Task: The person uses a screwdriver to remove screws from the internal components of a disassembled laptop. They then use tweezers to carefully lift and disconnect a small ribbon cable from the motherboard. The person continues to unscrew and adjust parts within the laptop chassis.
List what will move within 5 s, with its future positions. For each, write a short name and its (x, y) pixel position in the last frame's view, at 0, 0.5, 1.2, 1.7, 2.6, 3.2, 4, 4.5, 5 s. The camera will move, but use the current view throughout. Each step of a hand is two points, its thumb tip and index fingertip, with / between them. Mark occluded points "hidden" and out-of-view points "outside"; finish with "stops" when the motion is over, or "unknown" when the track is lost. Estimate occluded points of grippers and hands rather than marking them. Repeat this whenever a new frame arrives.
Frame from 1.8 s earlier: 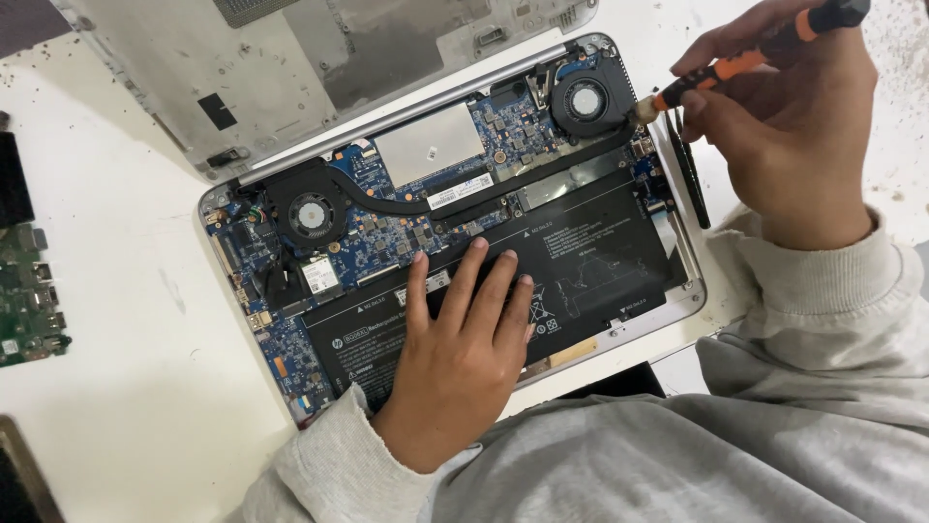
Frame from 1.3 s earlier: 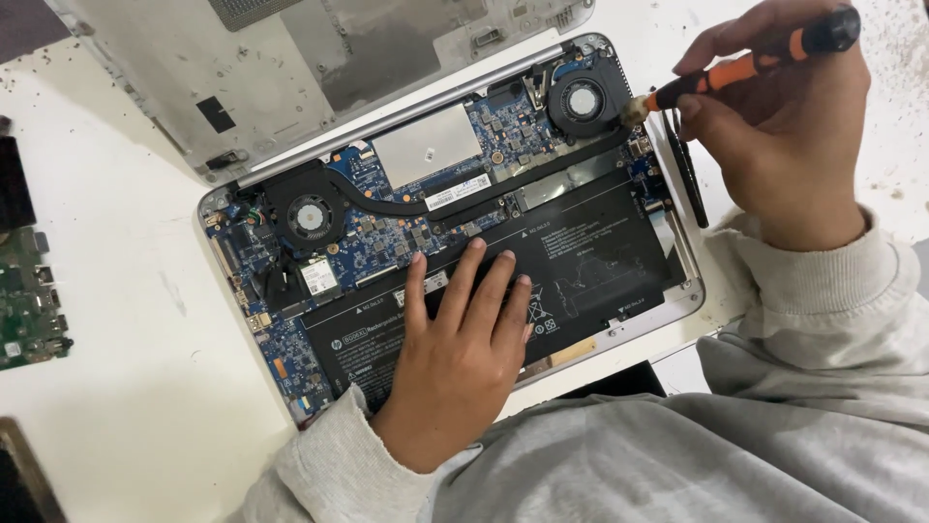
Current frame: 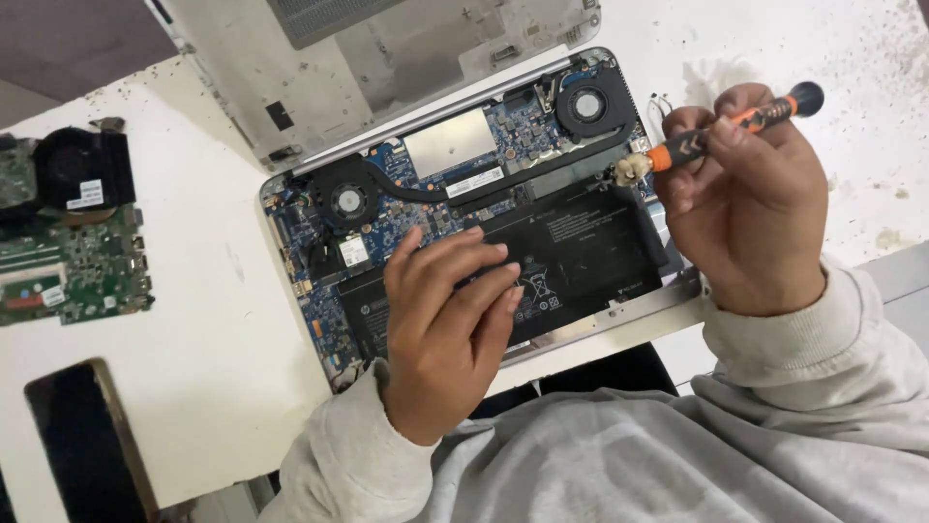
orange and black screwdriver: (711, 137) (698, 223) (728, 249) (751, 258) (790, 219) (795, 161) (691, 8) (682, 6) (671, 6)
left hand: (512, 288)/(517, 278) (578, 285)/(569, 268) (604, 269)/(608, 265) (638, 271)/(642, 270) unknown
right hand: (713, 130)/(726, 120) (708, 218)/(715, 205) (730, 249)/(745, 232) (743, 264)/(772, 241) (788, 219)/(822, 209) (778, 152)/(818, 143) (634, 21)/(664, 8) (628, 21)/(653, 9) (616, 31)/(634, 24)

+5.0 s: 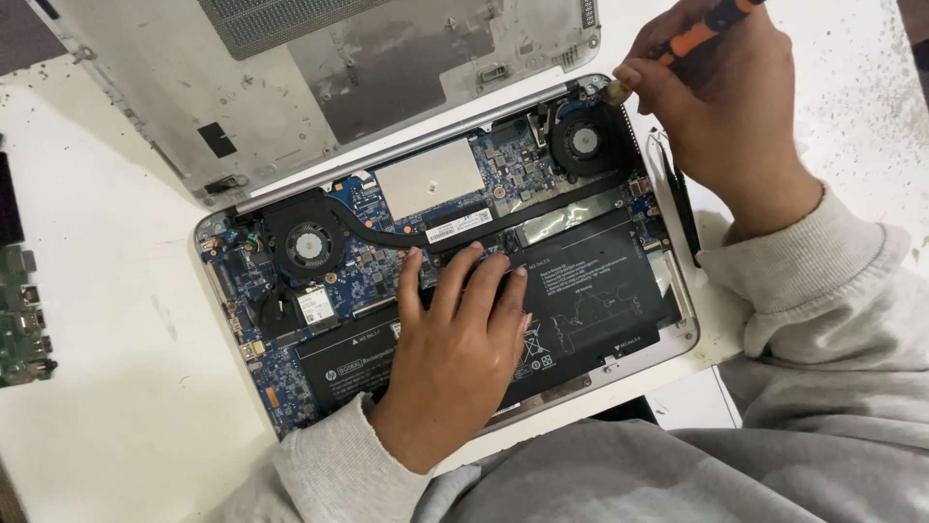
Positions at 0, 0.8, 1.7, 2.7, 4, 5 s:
right hand: (624, 63)/(647, 58) (644, 61)/(682, 44) (636, 60)/(682, 48) (668, 64)/(692, 32) (654, 48)/(675, 52) (653, 72)/(683, 45)

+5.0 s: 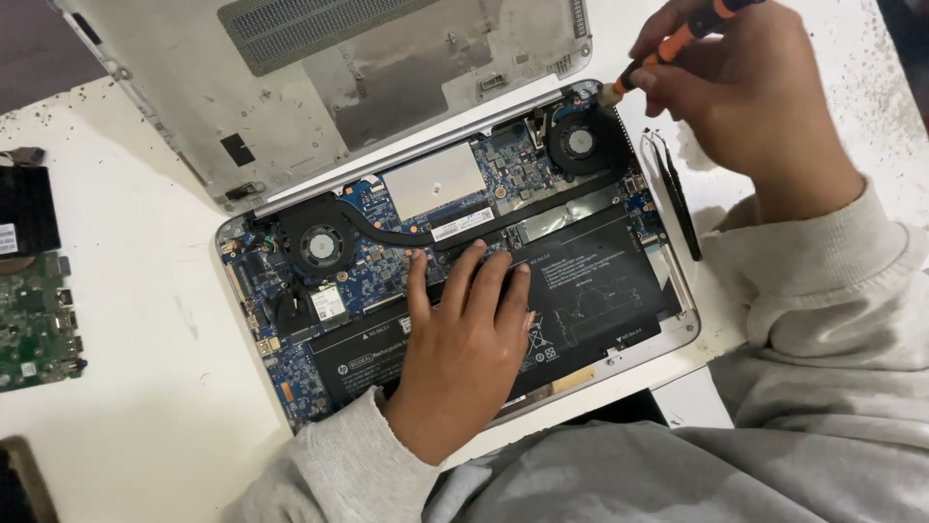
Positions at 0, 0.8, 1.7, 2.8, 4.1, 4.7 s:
orange and black screwdriver: (679, 41) (684, 52) (669, 44) (675, 42) (690, 48) (690, 75)
right hand: (640, 76)/(666, 50) (612, 70)/(653, 53) (636, 61)/(671, 42) (646, 55)/(674, 52) (671, 32)/(693, 38) (684, 49)/(700, 40)

